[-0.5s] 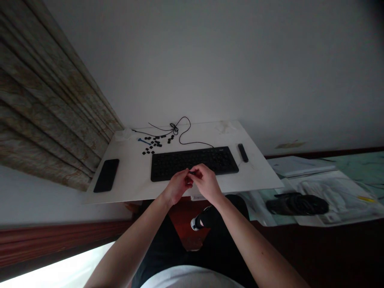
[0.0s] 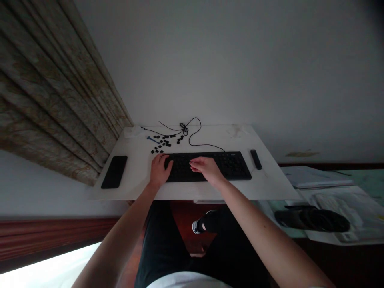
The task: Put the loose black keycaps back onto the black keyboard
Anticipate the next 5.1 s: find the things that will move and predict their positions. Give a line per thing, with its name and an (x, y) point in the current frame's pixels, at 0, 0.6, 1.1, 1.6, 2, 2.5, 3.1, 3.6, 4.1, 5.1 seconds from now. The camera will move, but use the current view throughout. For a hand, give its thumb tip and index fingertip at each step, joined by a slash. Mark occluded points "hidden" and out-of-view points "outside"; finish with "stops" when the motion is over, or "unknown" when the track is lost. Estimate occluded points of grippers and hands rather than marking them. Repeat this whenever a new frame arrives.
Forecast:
black keycap: (191, 163) (175, 154) (174, 155) (175, 156) hidden hidden hidden hidden hidden hidden
black keycap: (157, 151) (157, 151) (157, 151) (157, 151) (157, 151) (157, 151) (156, 150) (171, 146) (195, 168) (188, 154)
left hand: (171, 162)/(170, 157) (169, 163)/(172, 158) (170, 162)/(173, 158) (170, 162)/(173, 157) (169, 161)/(172, 157) (159, 156)/(160, 151) (157, 152)/(159, 148) (170, 148)/(171, 145) (193, 168)/(193, 166) (188, 168)/(189, 160)
right hand: (188, 163)/(189, 162) (175, 157)/(174, 157) (175, 158)/(175, 157) (176, 159)/(175, 157) (196, 148)/(196, 151) (211, 162)/(212, 164) (211, 162)/(211, 164) (212, 162)/(211, 164) (199, 170)/(196, 168) (188, 155)/(188, 156)

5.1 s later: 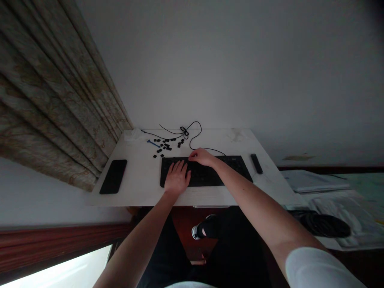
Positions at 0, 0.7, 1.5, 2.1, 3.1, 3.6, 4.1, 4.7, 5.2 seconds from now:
black keycap: (155, 156) (155, 156) (155, 156) (155, 156) (155, 156) (159, 151) (202, 168) (208, 170) (221, 164)
left hand: (190, 173)/(190, 165) (189, 173)/(190, 164) (189, 172)/(189, 165) (189, 172)/(188, 165) (156, 159)/(158, 154) (161, 153)/(162, 152) (203, 168)/(204, 166) (210, 170)/(209, 170) (195, 178)/(197, 173)
right hand: (189, 160)/(189, 161) (187, 161)/(187, 161) (187, 162)/(188, 160) (187, 162)/(187, 160) (212, 170)/(211, 171) (212, 170)/(212, 171) (213, 172)/(211, 170) (212, 174)/(209, 170) (224, 168)/(221, 164)

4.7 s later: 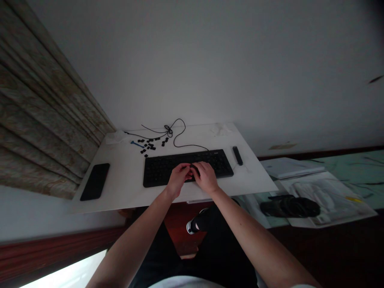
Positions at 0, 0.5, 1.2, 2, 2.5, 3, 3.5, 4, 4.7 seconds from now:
black keycap: (191, 166) (203, 159) (216, 154) (211, 164) (210, 164) hidden hidden hidden hidden
left hand: (190, 166)/(190, 166) (177, 175)/(179, 170) (178, 174)/(179, 169) (178, 174)/(180, 169) (179, 174)/(180, 169) (178, 175)/(180, 169) (176, 173)/(179, 168) (147, 154)/(150, 152) (142, 157)/(146, 160)
right hand: (193, 169)/(191, 166) (203, 163)/(201, 160) (216, 156)/(215, 156) (210, 165)/(210, 165) (210, 165)/(213, 162) (211, 154)/(217, 158) (222, 159)/(222, 161) stops

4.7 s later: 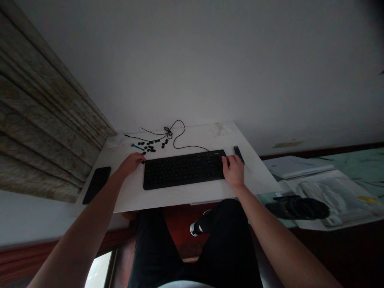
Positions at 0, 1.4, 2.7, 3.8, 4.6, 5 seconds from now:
black keycap: (144, 161) (169, 170) (186, 182) (223, 162) (216, 155) (216, 155)
left hand: (142, 160)/(146, 163) (167, 170)/(170, 167) (187, 185)/(189, 181) (174, 179)/(174, 171) stops
right hand: (223, 158)/(223, 161) (221, 161)/(222, 162) (187, 183)/(188, 185) (222, 162)/(223, 163) (217, 158)/(217, 159) (215, 159)/(214, 154)

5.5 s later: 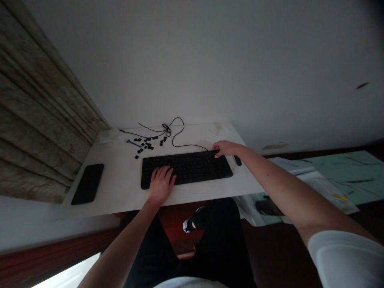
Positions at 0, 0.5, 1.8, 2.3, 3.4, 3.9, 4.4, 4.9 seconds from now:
black keycap: (137, 157) (137, 157) (137, 156) (165, 165) (192, 176) (179, 165) (170, 165) (171, 166)
left hand: (174, 177)/(175, 170) (174, 177)/(175, 170) (138, 157)/(140, 155) (162, 167)/(161, 163) (166, 179)/(170, 176) (153, 176)/(155, 169) stops
right hand: (214, 158)/(214, 154) (232, 153)/(228, 154) (222, 160)/(220, 160) (223, 160)/(221, 160) (191, 180)/(188, 177) (179, 166)/(178, 167) (172, 166)/(171, 168) (172, 167)/(174, 164)

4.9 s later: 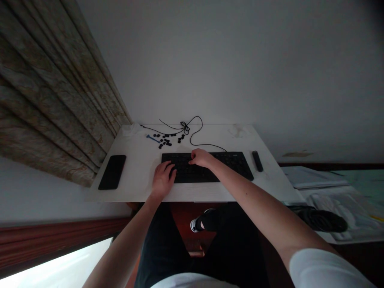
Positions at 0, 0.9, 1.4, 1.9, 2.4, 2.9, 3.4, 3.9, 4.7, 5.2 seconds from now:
black keycap: (160, 147) (160, 147) (160, 147) (160, 144) (170, 153) (186, 169) (196, 180) (202, 174) (180, 154) (180, 156)
left hand: (175, 171)/(176, 166) (167, 168)/(167, 161) (163, 147)/(164, 145) (158, 147)/(162, 143) (168, 154)/(164, 149) (185, 170)/(181, 164) (196, 181)/(191, 174) (174, 171)/(177, 170) (179, 170)/(179, 162) (178, 170)/(178, 162)
right hand: (189, 165)/(192, 162) (249, 158)/(248, 162) (246, 160)/(244, 164) (248, 160)/(245, 163) (249, 160)/(246, 163) (222, 170)/(220, 168) (196, 185)/(194, 185) (201, 176)/(201, 175) (180, 156)/(181, 156) (180, 157)/(180, 158)

